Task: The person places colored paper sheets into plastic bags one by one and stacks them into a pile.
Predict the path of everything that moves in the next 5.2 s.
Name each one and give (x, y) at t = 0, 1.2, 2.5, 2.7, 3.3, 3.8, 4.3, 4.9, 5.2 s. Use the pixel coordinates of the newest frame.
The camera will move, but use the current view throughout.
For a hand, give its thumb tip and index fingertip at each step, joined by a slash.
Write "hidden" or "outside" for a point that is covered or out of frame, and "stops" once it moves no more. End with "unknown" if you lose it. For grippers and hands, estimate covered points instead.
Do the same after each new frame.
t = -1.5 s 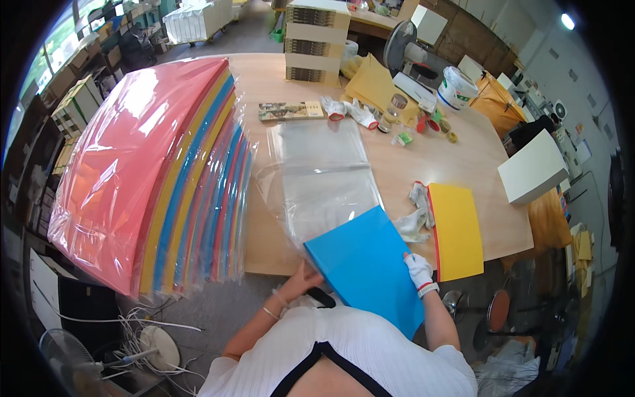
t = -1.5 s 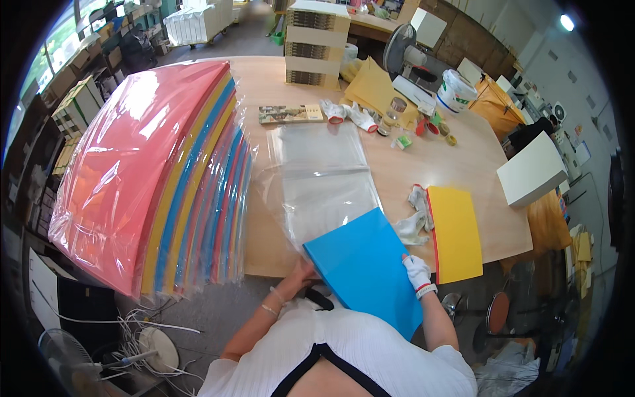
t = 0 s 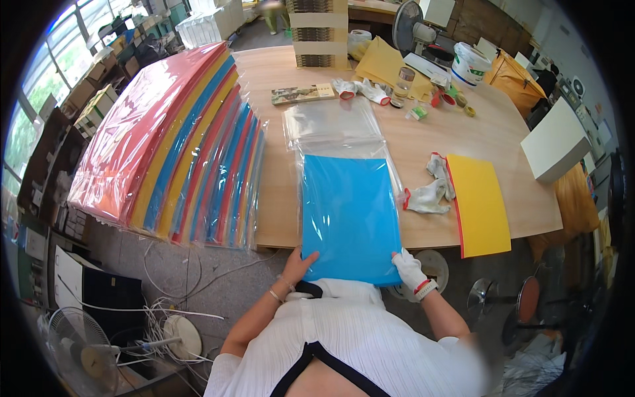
blue paper sheets: (350, 216) (350, 207) (350, 207) (350, 207) (353, 207) (348, 210) (350, 201) (270, 132) (131, 109)
clear plastic bag: (348, 208) (350, 216) (346, 214) (348, 213) (347, 210) (345, 211) (346, 201) (275, 132) (144, 109)
left hand: (317, 252)/(312, 247) (310, 286)/(308, 293) (294, 285)/(297, 274) (299, 296)/(306, 292) (295, 283)/(297, 282) (296, 256)/(298, 261) (319, 240)/(315, 238) (214, 250)/(194, 221) (56, 169)/(65, 156)
right hand: (394, 256)/(396, 259) (406, 278)/(404, 282) (415, 277)/(421, 264) (402, 277)/(405, 274) (408, 273)/(405, 271) (401, 251)/(402, 256) (393, 240)/(388, 246) (346, 217)/(344, 201) (208, 171)/(209, 131)

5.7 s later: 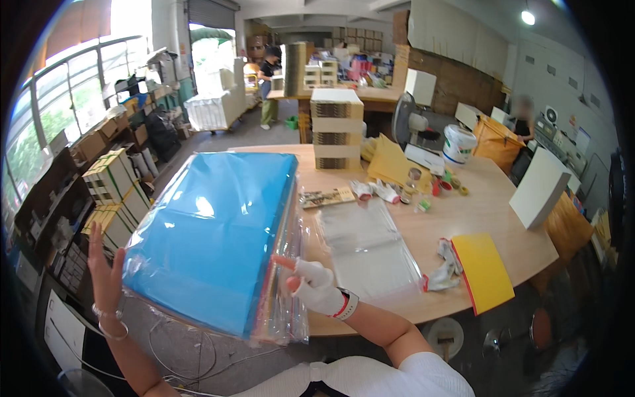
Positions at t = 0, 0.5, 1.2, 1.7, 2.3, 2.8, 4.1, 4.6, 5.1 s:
blue paper sheets: (216, 230) (214, 225) (208, 219) stops
yellow paper sheets: (483, 271) (483, 271) (483, 271) (479, 267) (477, 267) (477, 267) (481, 254) (479, 310) (442, 331)
clear plastic bag: (216, 230) (215, 225) (235, 213) stops
left hand: (119, 251)/(100, 228) (168, 188)/(168, 197) (157, 312)/(162, 302) outside outside outside (460, 303)/(460, 303) (470, 327)/(462, 322) (372, 300)/(370, 292)
right hand: (288, 276)/(276, 265) (292, 146)/(289, 151) (423, 272)/(418, 272) (473, 316)/(479, 309) (477, 315)/(484, 308) (478, 315)/(485, 307) (508, 284)/(511, 277) (497, 313)/(497, 314) (474, 327)/(470, 332)

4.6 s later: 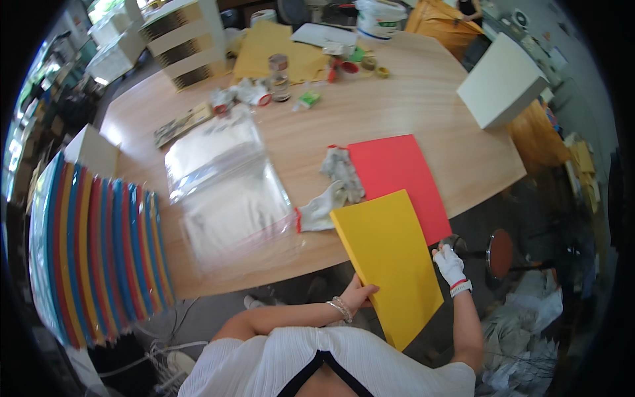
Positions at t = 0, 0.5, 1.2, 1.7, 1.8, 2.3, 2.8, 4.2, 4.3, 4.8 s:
yellow paper sheets: (390, 263) (345, 278) (272, 282) (278, 255) (279, 255) (282, 253) (250, 234) (247, 253) (250, 247) (245, 236)
clear plastic bag: (236, 218) (236, 218) (224, 214) (213, 210) (211, 211) (218, 208) (232, 194) (252, 239) (255, 234) (253, 232)
left hand: (377, 286)/(370, 272) (238, 249)/(233, 239) (218, 240)/(215, 237) (205, 254)/(207, 254) (206, 258)/(204, 253) (219, 266)/(218, 257) (216, 217)/(213, 212) (233, 303)/(230, 291) (236, 303)/(231, 290) (234, 302)/(235, 302)
right hand: (429, 258)/(431, 255) (396, 271)/(394, 273) (309, 255)/(321, 258) (316, 229)/(327, 231) (317, 229)/(327, 230) (322, 231)/(333, 237) (302, 213)/(314, 212) (305, 289)/(308, 286) (309, 292)/(312, 289) (309, 284)/(316, 280)

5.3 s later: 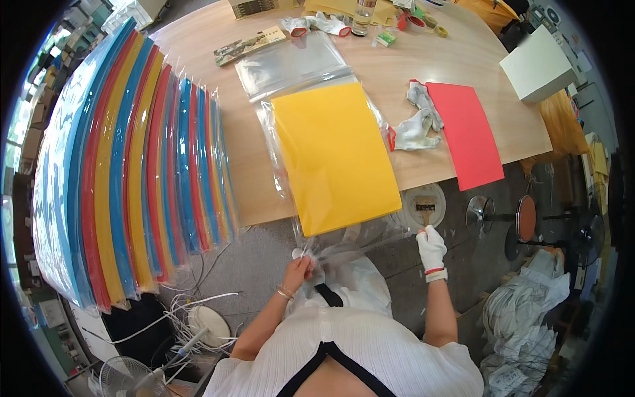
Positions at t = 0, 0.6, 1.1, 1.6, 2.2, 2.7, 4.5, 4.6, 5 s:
yellow paper sheets: (334, 156) (334, 156) (334, 156) (334, 156) (333, 156) (337, 152) (63, 147) stops
clear plastic bag: (336, 164) (333, 164) (331, 163) (333, 164) (325, 157) (328, 151) (63, 147) stops
left hand: (306, 257)/(313, 264) (296, 256)/(309, 256) (289, 257)/(282, 247) (300, 262)/(306, 254) (282, 221)/(290, 227) (300, 205)/(301, 204) unknown
right hand: (420, 234)/(420, 235) (309, 268)/(311, 264) (432, 266)/(430, 251) (407, 224)/(409, 222) (391, 195)/(390, 194) (384, 183)/(387, 186) (438, 197)/(452, 187) (453, 197)/(469, 182) (472, 176)/(479, 169)

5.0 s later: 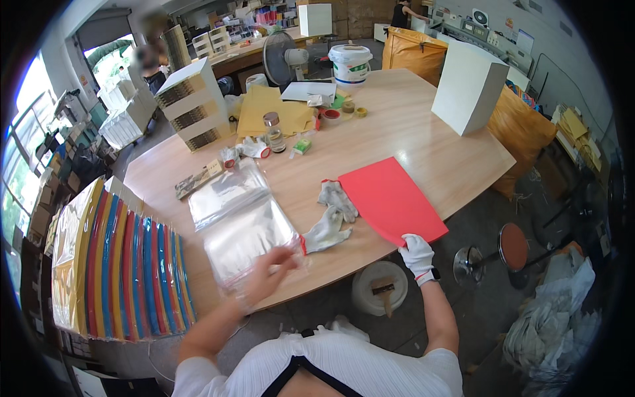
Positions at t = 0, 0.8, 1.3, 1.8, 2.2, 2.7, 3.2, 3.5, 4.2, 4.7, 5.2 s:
red paper sheets: (393, 200) (393, 254) (330, 296) (307, 292) (303, 268) (306, 267) (286, 270) (266, 264) (271, 268) (263, 277) (255, 263)
clear plastic bag: (250, 241) (250, 241) (250, 241) (249, 239) (240, 240) (229, 238) (234, 237) (240, 231) (251, 242) (257, 272) (253, 261)
left hand: (292, 264)/(295, 259) (383, 293)/(380, 277) (252, 271)/(248, 265) (239, 256)/(237, 252) (218, 267)/(215, 265) (243, 287)/(237, 280) (238, 264)/(236, 263) (227, 252)/(223, 249) (239, 274)/(236, 272) (248, 319)/(245, 311) (256, 324)/(252, 315)
right hand: (401, 248)/(405, 238) (421, 250)/(421, 257) (363, 293)/(373, 297) (327, 277)/(340, 277) (324, 246)/(332, 247) (333, 245)/(342, 248) (321, 247)/(330, 251) (303, 245)/(313, 244) (292, 239)/(296, 240) (314, 292)/(317, 291) (319, 296)/(322, 293)

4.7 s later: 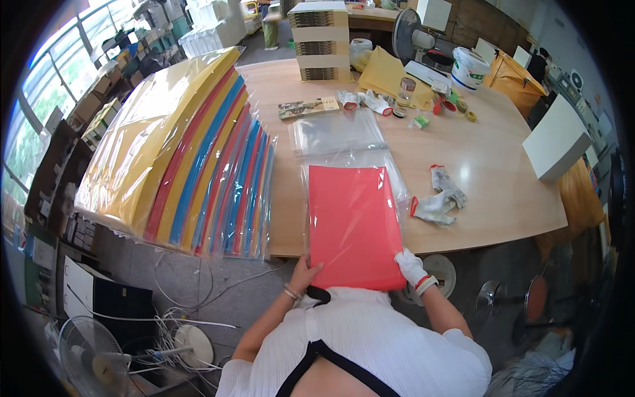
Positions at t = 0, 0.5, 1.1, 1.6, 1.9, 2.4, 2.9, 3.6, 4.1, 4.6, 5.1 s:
red paper sheets: (354, 226) (350, 209) (355, 209) (348, 211) stops
clear plastic bag: (352, 218) (349, 206) (355, 212) (348, 215) (347, 212) (346, 216) (353, 218) stops
left hand: (322, 263)/(318, 254) (324, 271)/(320, 260) (323, 271)/(324, 270) (350, 292)/(356, 289) (345, 274)/(353, 272) (344, 286)/(351, 282) (319, 291)/(316, 290) (324, 289)/(324, 297) (317, 298)/(328, 303) (312, 299)/(324, 305) (304, 289)/(305, 277)
right hand: (396, 258)/(397, 258) (396, 264)/(397, 263) (406, 262)/(407, 268) (373, 202)/(376, 200) (336, 161)/(338, 155) (336, 161)/(340, 153) (360, 275)/(350, 280) (410, 271)/(418, 269) (333, 299)/(336, 297) (508, 260)/(505, 266) (406, 269)/(408, 261)

